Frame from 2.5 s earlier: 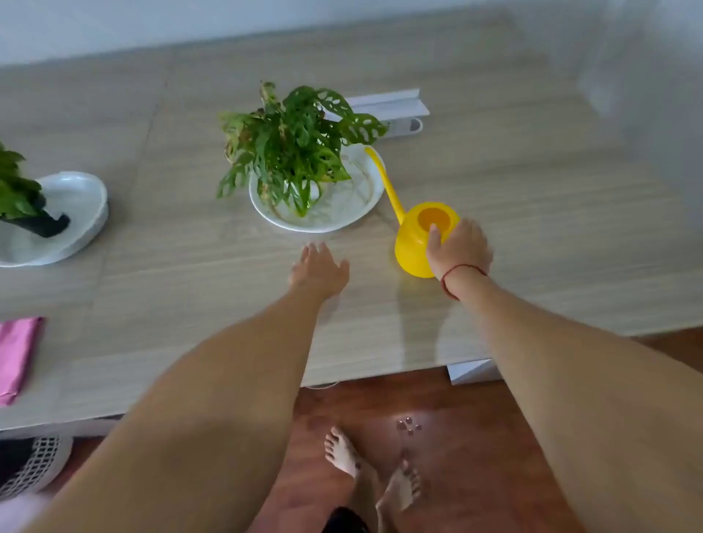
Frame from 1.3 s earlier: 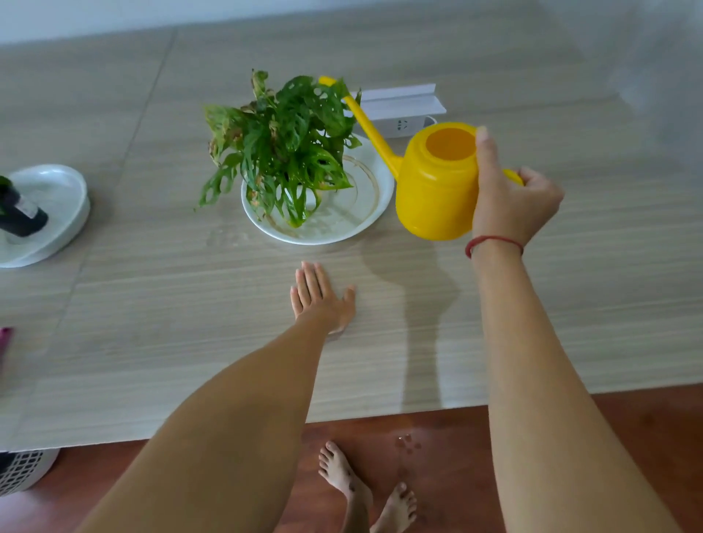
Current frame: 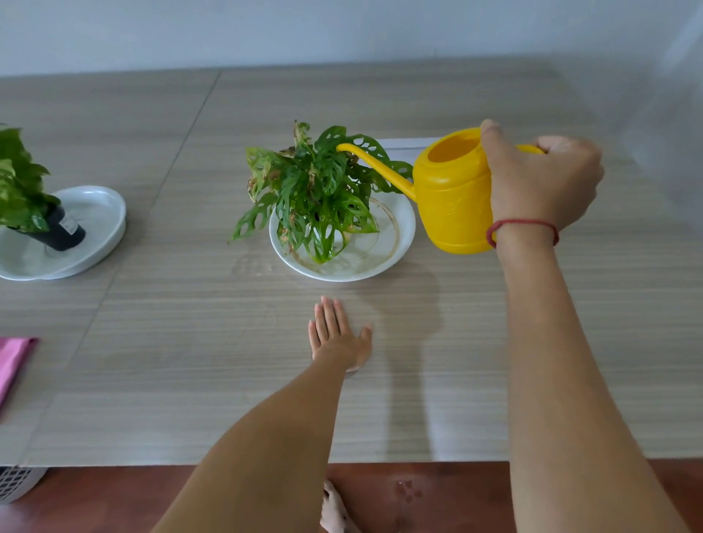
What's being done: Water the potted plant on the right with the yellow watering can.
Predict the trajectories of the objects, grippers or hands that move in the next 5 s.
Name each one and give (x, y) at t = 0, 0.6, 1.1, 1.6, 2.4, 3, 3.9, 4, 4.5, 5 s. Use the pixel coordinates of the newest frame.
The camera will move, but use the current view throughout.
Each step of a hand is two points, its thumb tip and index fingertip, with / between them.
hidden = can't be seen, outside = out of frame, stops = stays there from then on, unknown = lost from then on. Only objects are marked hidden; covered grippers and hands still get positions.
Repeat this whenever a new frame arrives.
yellow watering can: (454, 194) (444, 176) (465, 192) (442, 175) (462, 185) (454, 187) (453, 183) (456, 185) (475, 194) (481, 216)
right hand: (492, 117)/(524, 177) (483, 92)/(523, 156) (502, 112)/(543, 172) (484, 93)/(520, 159) (503, 103)/(541, 167) (494, 108)/(536, 166) (490, 101)/(530, 164) (494, 103)/(534, 167) (518, 110)/(561, 177) (524, 138)/(555, 202)

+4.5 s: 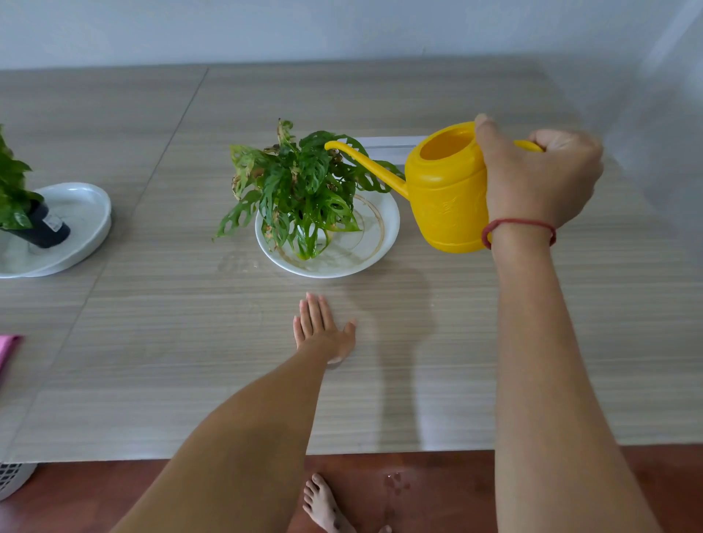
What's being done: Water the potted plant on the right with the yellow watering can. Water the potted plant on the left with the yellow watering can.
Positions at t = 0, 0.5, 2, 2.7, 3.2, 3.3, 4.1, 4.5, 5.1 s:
yellow watering can: (446, 192) (452, 214) (416, 183) (416, 205) (259, 205) (199, 197) (1, 164) (9, 157) outside
left hand: (351, 319)/(317, 297) (350, 319)/(317, 296) (350, 319)/(317, 297) (350, 319)/(317, 297) (248, 295)/(239, 291) (202, 295)/(196, 293) (83, 283)/(61, 283) (94, 285)/(63, 284) (94, 284)/(64, 284)
right hand: (484, 112)/(524, 176) (491, 138)/(520, 200) (452, 107)/(483, 169) (462, 140)/(485, 190) (295, 140)/(320, 196) (230, 134)/(259, 182) (3, 112)/(46, 149) (17, 107)/(47, 139) outside/(34, 101)

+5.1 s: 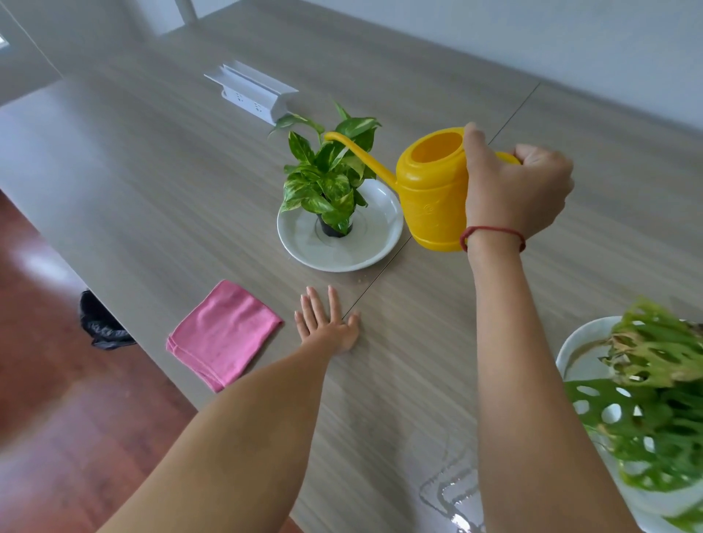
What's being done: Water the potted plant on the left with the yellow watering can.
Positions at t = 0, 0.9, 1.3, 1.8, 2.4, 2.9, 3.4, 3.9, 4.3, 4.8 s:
yellow watering can: (434, 193) (455, 179) (453, 181) (465, 189) (466, 200) (472, 206) (475, 205) (460, 192) (462, 192) (451, 194)
right hand: (477, 123)/(505, 184) (504, 100)/(530, 165) (499, 97)/(532, 163) (513, 106)/(544, 171) (506, 118)/(535, 176) (513, 124)/(533, 174) (522, 123)/(557, 187) (510, 109)/(528, 169) (513, 108)/(541, 173) (497, 112)/(530, 176)

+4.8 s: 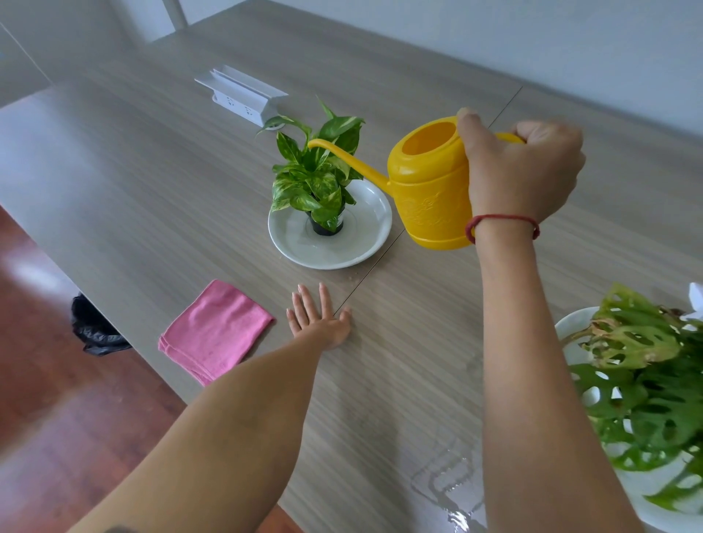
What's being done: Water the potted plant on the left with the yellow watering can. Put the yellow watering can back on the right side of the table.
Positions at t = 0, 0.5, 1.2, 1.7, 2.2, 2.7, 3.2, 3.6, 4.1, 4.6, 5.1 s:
yellow watering can: (431, 186) (423, 184) (448, 187) (454, 190) (454, 190) (436, 209) (457, 260) outside outside outside outside
left hand: (349, 307)/(321, 286) (348, 308)/(322, 286) (348, 308)/(322, 286) (348, 308)/(323, 287) (349, 307)/(323, 286) (348, 307)/(323, 286) (360, 304)/(331, 281) (532, 436)/(503, 407) outside outside outside/(617, 522)
right hand: (471, 106)/(503, 166) (460, 104)/(493, 164) (491, 108)/(523, 169) (500, 112)/(533, 174) (498, 111)/(529, 171) (489, 157)/(503, 216) (526, 221)/(532, 294) outside outside outside outside

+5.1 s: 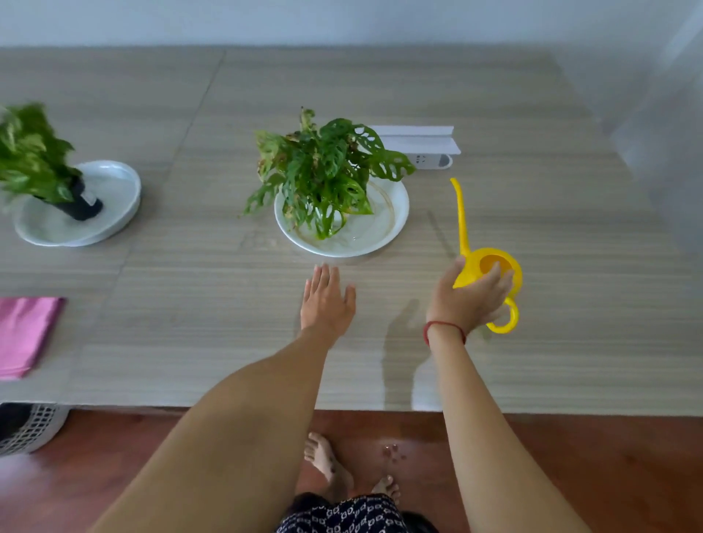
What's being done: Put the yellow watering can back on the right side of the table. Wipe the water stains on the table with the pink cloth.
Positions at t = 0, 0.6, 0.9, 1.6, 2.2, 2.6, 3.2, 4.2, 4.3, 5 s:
pink cloth: (23, 333) (23, 333) (23, 333) (121, 307) (145, 307) (139, 296) (159, 304) (160, 291) (158, 273) (180, 277)
left hand: (348, 283)/(330, 263) (47, 299)/(36, 288) outside (96, 292)/(100, 286) (123, 295)/(114, 301) (107, 282)/(122, 284) (75, 283)/(64, 274) (76, 278)/(55, 263) (75, 279)/(54, 263) (58, 284)/(52, 264)
right hand: (464, 260)/(495, 268) (96, 279)/(118, 266) (39, 313)/(58, 299) (136, 299)/(139, 290) (143, 292)/(175, 297) (133, 285)/(147, 281) (133, 297)/(152, 269) (129, 288)/(144, 265) (127, 271)/(132, 249) (148, 276)/(159, 253)

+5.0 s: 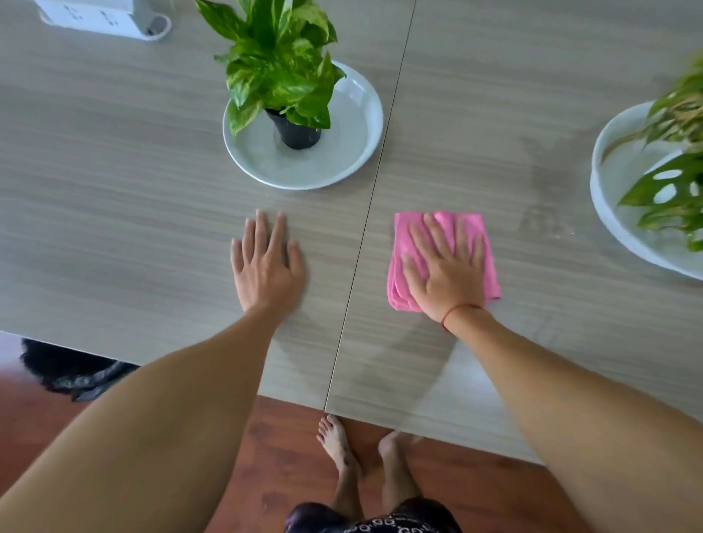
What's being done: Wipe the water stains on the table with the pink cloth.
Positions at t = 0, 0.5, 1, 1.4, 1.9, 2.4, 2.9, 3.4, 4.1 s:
pink cloth: (443, 260) (396, 290) (286, 237) (275, 227) (446, 305) (478, 306) (521, 309) (481, 272) (575, 312)
left hand: (290, 243)/(276, 212) (245, 245)/(223, 221) (223, 257)/(216, 223) (219, 245)/(210, 220) (315, 255)/(296, 228) (347, 262)/(332, 231) (404, 231)/(397, 207) (405, 233)/(401, 204) (480, 281)/(470, 246)
right hand: (410, 255)/(418, 221) (358, 294)/(362, 256) (253, 235)/(251, 204) (239, 224)/(244, 192) (419, 294)/(427, 258) (436, 288)/(457, 253) (494, 303)/(499, 267) (452, 268)/(462, 237) (544, 295)/(575, 272)

